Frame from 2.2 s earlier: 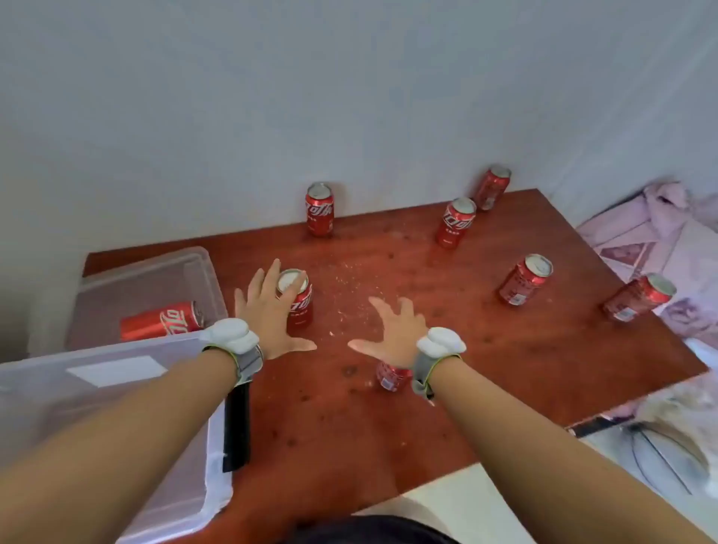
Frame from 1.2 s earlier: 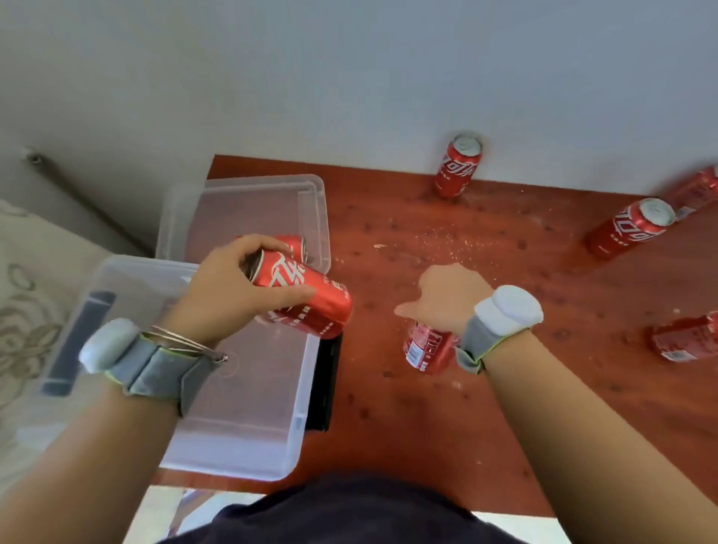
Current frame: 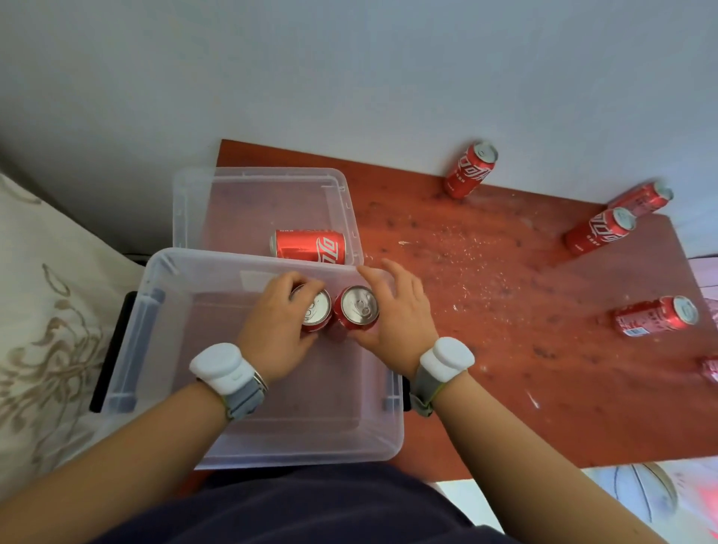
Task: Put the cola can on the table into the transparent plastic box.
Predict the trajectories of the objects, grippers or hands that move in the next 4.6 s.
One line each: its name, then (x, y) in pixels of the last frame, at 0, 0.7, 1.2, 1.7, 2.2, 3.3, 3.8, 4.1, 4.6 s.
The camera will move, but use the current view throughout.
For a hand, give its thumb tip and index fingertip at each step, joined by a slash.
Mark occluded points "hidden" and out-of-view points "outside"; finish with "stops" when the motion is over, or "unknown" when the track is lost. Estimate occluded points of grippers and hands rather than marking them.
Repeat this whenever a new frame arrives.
red cola can: (307, 247) (312, 249) (303, 204) (245, 317) (247, 305) (245, 305) (253, 303) (247, 304) (241, 309)
left hand: (315, 337)/(319, 286) (320, 255)/(315, 217) (330, 216)/(297, 170) (276, 343)/(234, 291) (274, 336)/(223, 273) (274, 331)/(225, 275) (268, 327)/(238, 282) (271, 335)/(238, 275) (264, 329)/(235, 279)
right hand: (349, 332)/(359, 268) (384, 325)/(361, 257) stops

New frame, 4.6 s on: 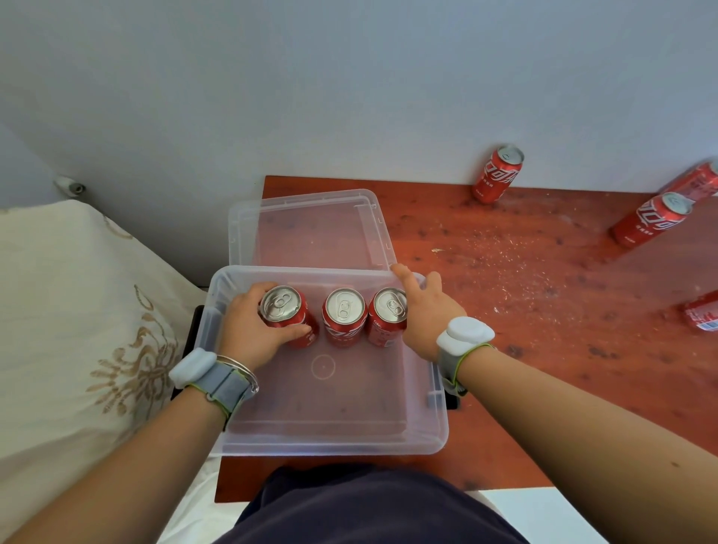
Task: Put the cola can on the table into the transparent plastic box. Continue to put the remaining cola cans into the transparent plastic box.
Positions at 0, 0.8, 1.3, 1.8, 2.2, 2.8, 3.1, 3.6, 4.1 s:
red cola can: (498, 174) (498, 174) (498, 174) (498, 174) (498, 174) (498, 174) (518, 164) (525, 204) (472, 176)
red cola can: (651, 220) (651, 220) (651, 220) (651, 220) (651, 220) (651, 220) (643, 216) (631, 225) (536, 167)
left hand: (310, 331)/(282, 288) (306, 321)/(267, 290) (311, 332)/(282, 285) (316, 331)/(273, 285) (335, 306)/(291, 252) (558, 182)/(550, 136) (542, 176)/(528, 132) (544, 213)/(530, 182) (501, 200)/(491, 96)
right hand: (421, 322)/(396, 265) (419, 322)/(395, 265) (419, 322)/(396, 264) (419, 321)/(396, 264) (408, 327)/(393, 261) (617, 197)/(627, 172) (632, 217)/(650, 195) (643, 239)/(628, 214) (533, 182)/(536, 114)

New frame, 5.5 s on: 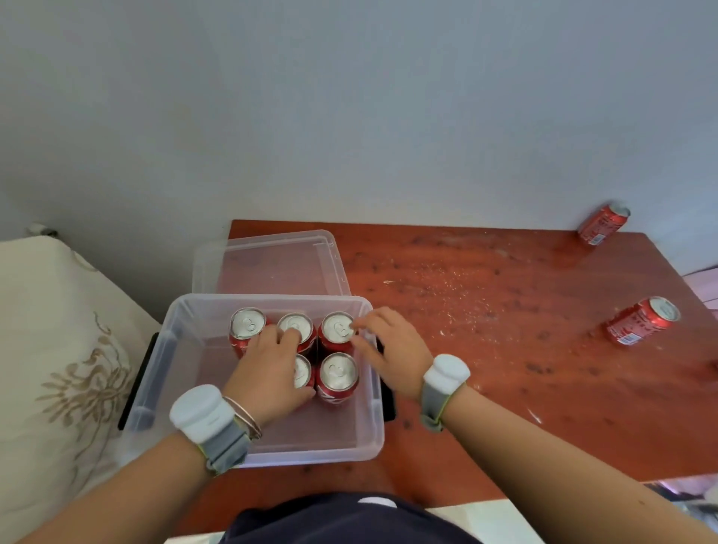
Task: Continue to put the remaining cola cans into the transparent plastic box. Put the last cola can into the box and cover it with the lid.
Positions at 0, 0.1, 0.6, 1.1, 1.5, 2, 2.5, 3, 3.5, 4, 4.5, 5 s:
red cola can: (642, 321) (642, 321) (642, 321) (642, 320) (610, 333) (403, 301) (169, 342) (189, 315) (217, 334) (212, 343) stops
red cola can: outside outside outside outside (676, 342) (492, 258) (240, 350) (237, 387) (246, 387) stops
left hand: (317, 389)/(301, 339) (343, 369)/(331, 323) (596, 312)/(588, 267) (663, 337)/(668, 311) (638, 343)/(636, 312) (448, 315)/(405, 238) (192, 360)/(157, 293) (203, 332)/(183, 280) (213, 348)/(211, 293) (211, 339)/(217, 297) (444, 286)/(437, 255) (561, 277)/(543, 258)
right hand: (353, 339)/(352, 327) (390, 322)/(389, 309) (662, 309)/(664, 297) outside (687, 328)/(660, 325) (496, 259)/(483, 245) (235, 380)/(230, 313) (252, 412)/(235, 373) (311, 314)/(305, 297) (314, 309)/(311, 289) (521, 292)/(523, 280) (603, 229)/(614, 207)

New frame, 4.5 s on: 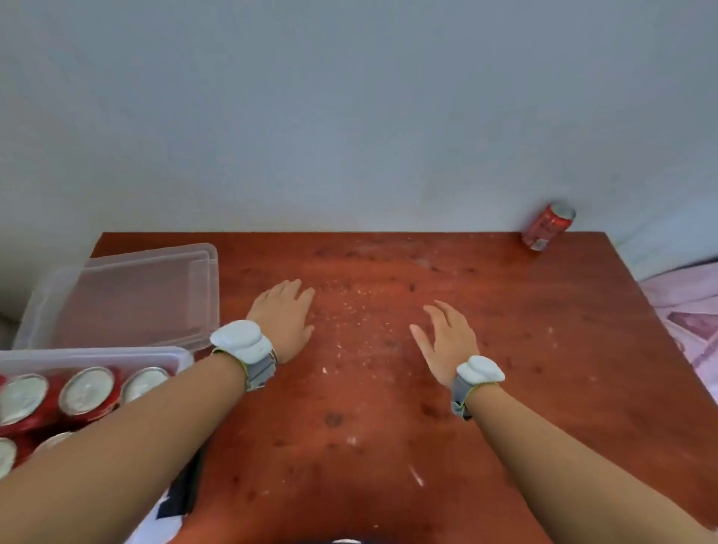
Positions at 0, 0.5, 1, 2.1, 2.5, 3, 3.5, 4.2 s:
red cola can: (547, 225) (551, 224) (537, 227) outside outside outside stops
transparent plastic lid: (123, 301) (123, 301) (123, 301) (123, 301) (123, 301) (123, 301) (141, 290) (103, 265)
left hand: (313, 322)/(312, 281) (486, 296)/(470, 271) (480, 302)/(462, 279) outside outside outside outside outside
right hand: (415, 324)/(427, 306) (542, 236)/(557, 208) (530, 229)/(535, 211) outside outside outside (130, 329)/(145, 329) (21, 214)/(5, 197)

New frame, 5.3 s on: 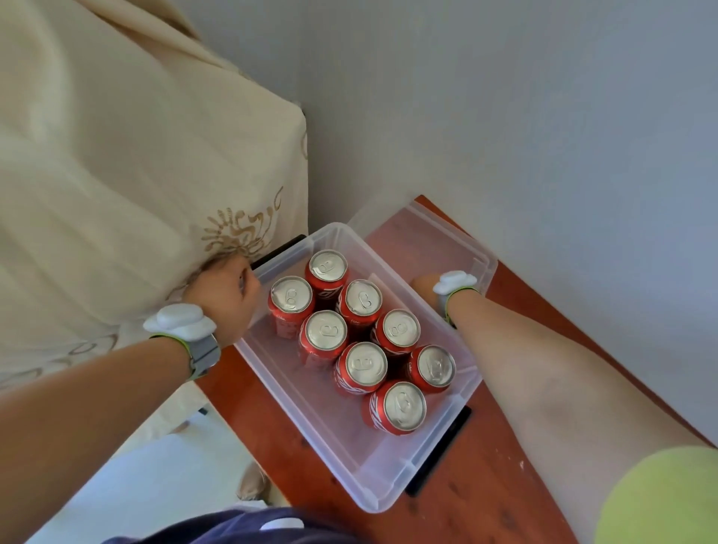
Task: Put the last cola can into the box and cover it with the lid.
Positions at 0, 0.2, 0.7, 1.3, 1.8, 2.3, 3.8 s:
transparent plastic lid: (422, 249) (420, 240) (454, 72) (356, 349) (354, 361) (349, 360) (345, 351)
left hand: (248, 269)/(240, 283) (249, 265)/(242, 280) (263, 270)/(259, 263) (182, 254)/(226, 262) (245, 299)/(238, 279) (276, 279)/(243, 278) (328, 329)/(307, 285)
right hand: (412, 296)/(413, 298) (420, 285)/(422, 283) (505, 65)/(528, 30) (416, 287)/(412, 290) (416, 295)/(415, 296) (409, 300)/(422, 292) (389, 380)/(486, 345)

